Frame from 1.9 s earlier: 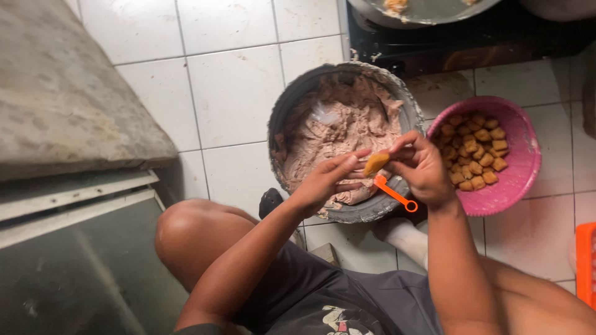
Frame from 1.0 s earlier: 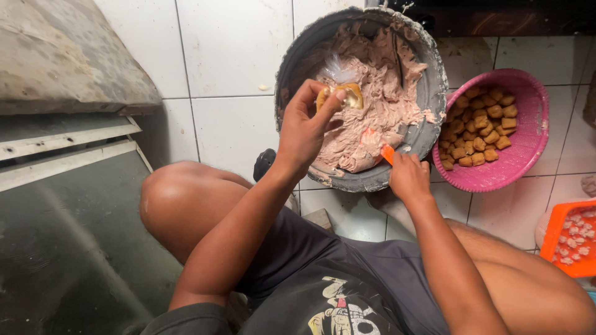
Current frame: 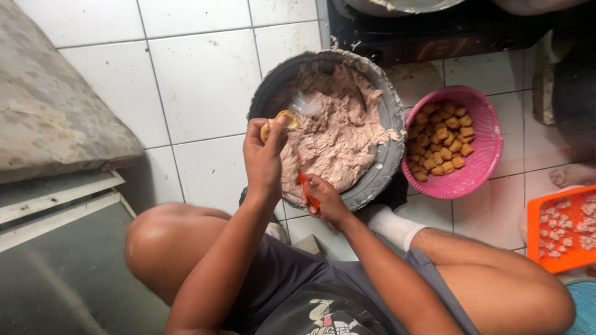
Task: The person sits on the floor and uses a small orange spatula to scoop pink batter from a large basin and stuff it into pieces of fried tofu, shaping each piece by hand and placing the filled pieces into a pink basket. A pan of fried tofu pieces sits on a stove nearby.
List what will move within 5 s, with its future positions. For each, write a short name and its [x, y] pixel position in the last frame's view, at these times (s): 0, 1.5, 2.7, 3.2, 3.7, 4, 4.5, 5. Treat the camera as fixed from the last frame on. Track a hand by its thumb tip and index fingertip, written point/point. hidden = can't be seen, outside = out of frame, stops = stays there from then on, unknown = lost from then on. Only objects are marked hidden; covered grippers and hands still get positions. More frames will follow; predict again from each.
small orange spatula: [304, 181] [373, 158] [367, 158] [363, 168] [348, 178] [361, 170] [355, 185] [360, 185]
fried tofu piece: [281, 125] [341, 138] [312, 144] [298, 149] [324, 162] [312, 148] hidden hidden
left hand: [280, 121]/[277, 130] [331, 161]/[331, 125] [321, 159]/[315, 134] [295, 150]/[294, 142] [332, 177]/[324, 153] [321, 152]/[323, 147] [382, 31]/[365, 13] [308, 153]/[321, 147]
right hand: [306, 180]/[297, 181] [374, 162]/[379, 153] [368, 168]/[367, 163] [360, 178]/[364, 169] [346, 188]/[345, 183] [357, 177]/[361, 170] [350, 191]/[355, 185] [413, 150]/[420, 145]

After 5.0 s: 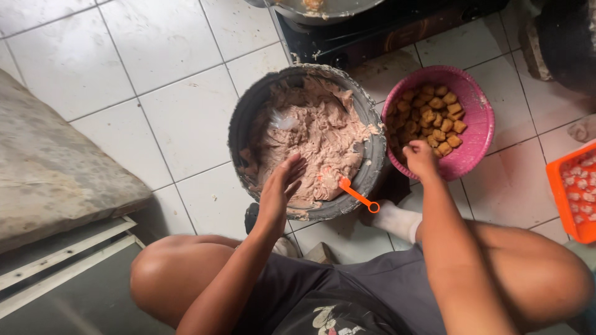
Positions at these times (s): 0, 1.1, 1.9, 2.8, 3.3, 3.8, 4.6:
small orange spatula: [346, 186] [346, 186] [337, 180] [315, 145] [314, 166] [329, 152] [325, 199]
fried tofu piece: hidden [348, 123] [257, 160] [298, 171] [278, 150] [300, 145] [304, 164]
left hand: [285, 166]/[299, 158] [297, 159]/[305, 153] [255, 154]/[258, 159] [302, 172]/[291, 166] [279, 152]/[281, 154] [297, 164]/[284, 134] [308, 166]/[315, 164]
right hand: [399, 139]/[407, 134] [360, 123]/[356, 117] [351, 188]/[353, 185] [313, 173]/[316, 165] [331, 170]/[324, 184] [337, 164]/[339, 151] [333, 211]/[333, 198]

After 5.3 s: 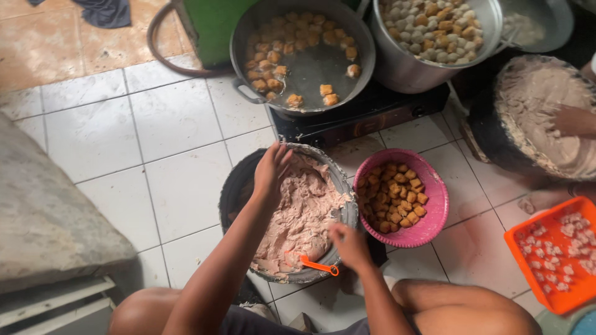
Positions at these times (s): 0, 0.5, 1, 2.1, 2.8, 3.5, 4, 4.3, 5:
small orange spatula: [306, 262] [306, 262] [306, 262] [306, 262] [306, 262] [307, 260] [283, 272] [276, 259] [313, 214]
fried tofu piece: hidden hidden hidden hidden [288, 226] [246, 216] [235, 213] [227, 208] [298, 244]
left hand: [276, 142]/[283, 140] [255, 229]/[262, 221] [274, 229]/[283, 222] [290, 226]/[292, 221] [293, 229]/[285, 225] [243, 210]/[249, 213] [233, 207]/[239, 209] [222, 205]/[228, 205] [300, 236]/[305, 239]
right hand: [329, 229]/[328, 224] [358, 210]/[362, 214] [359, 211]/[358, 207] [289, 235]/[293, 222] [297, 230]/[297, 225] [315, 269]/[315, 255] [302, 280]/[291, 271] [285, 267]/[285, 267] [310, 234]/[309, 235]

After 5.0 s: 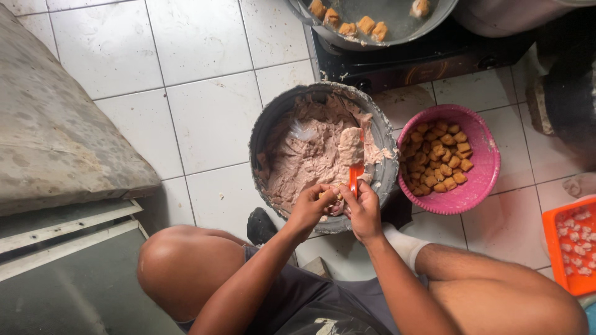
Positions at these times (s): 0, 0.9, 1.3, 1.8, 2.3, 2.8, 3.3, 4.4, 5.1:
small orange spatula: [355, 168] [355, 183] [350, 188] [343, 207] [345, 211] [345, 211] [345, 211] [345, 211] [321, 206]
fried tofu piece: [331, 196] [323, 171] [285, 155] [360, 68] hidden hidden hidden hidden hidden
fried tofu piece: hidden hidden hidden hidden hidden hidden hidden [326, 176] [281, 152]
left hand: [334, 189]/[338, 192] [326, 185]/[325, 159] [295, 164]/[291, 152] [372, 75]/[352, 59] [292, 138]/[297, 131] [309, 177]/[318, 180] [313, 181]/[321, 185] [332, 180]/[328, 169] [281, 152]/[280, 142]
right hand: [345, 188]/[344, 189] [359, 186]/[360, 175] [362, 194]/[361, 188] [350, 215]/[355, 210] [377, 175]/[377, 174] [395, 170]/[392, 174] [392, 178]/[403, 191] [341, 168]/[341, 160] [335, 213]/[333, 211]

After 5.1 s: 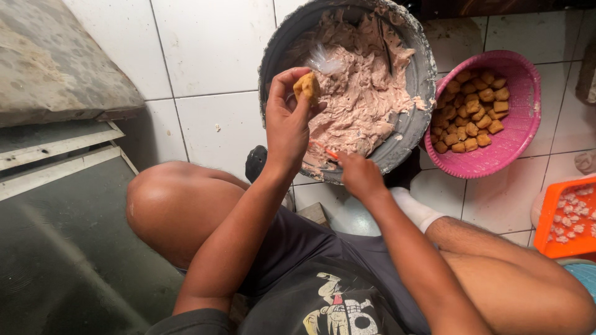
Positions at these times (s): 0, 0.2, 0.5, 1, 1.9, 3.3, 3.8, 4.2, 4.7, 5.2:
small orange spatula: [331, 154] [316, 160] [328, 144] [361, 104] [399, 103] [402, 120] [375, 127] [372, 149] [365, 158] [365, 158]
fried tofu piece: [306, 87] [308, 92] [317, 84] [316, 100] [361, 132] [361, 99] [302, 79] [391, 16] hidden hidden
left hand: [306, 87]/[307, 73] [307, 92]/[302, 82] [313, 84]/[315, 75] [318, 99]/[311, 93] [353, 129]/[355, 123] [358, 145]/[359, 90] [318, 95]/[314, 80] [401, 8]/[400, 27] [336, 69]/[349, 59] [327, 129]/[337, 132]
right hand: [346, 164]/[343, 160] [322, 164]/[321, 164] [290, 154]/[290, 152] [347, 123]/[342, 125] [381, 125]/[374, 128] [396, 130]/[396, 125] [378, 138]/[380, 134] [372, 155]/[379, 157] [370, 148]/[374, 146] [423, 144]/[425, 139]

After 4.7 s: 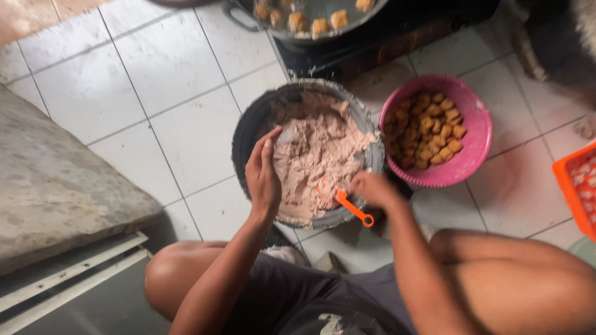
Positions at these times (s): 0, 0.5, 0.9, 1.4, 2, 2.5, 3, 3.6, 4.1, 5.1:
small orange spatula: [343, 198] [343, 198] [343, 198] [343, 198] [343, 198] [343, 199] [333, 192] [317, 174] [315, 147] [337, 157]
fried tofu piece: hidden hidden hidden [362, 116] [284, 170] [284, 170] [248, 170] [256, 166] [307, 174] [291, 162]
left hand: [267, 143]/[279, 132] [285, 185]/[297, 185] [295, 183]/[304, 185] [301, 176]/[303, 163] [288, 173]/[287, 159] [283, 165]/[288, 166] [248, 165]/[249, 160] [255, 165]/[258, 157] [311, 174]/[307, 170] [282, 167]/[276, 141]
right hand: [347, 188]/[351, 184] [400, 168]/[402, 163] [406, 169]/[419, 166] [372, 131]/[367, 121] [313, 182]/[298, 171] [354, 223]/[362, 207] [345, 205]/[347, 200] [322, 175]/[312, 176] [315, 173]/[318, 167] [340, 164]/[339, 156]

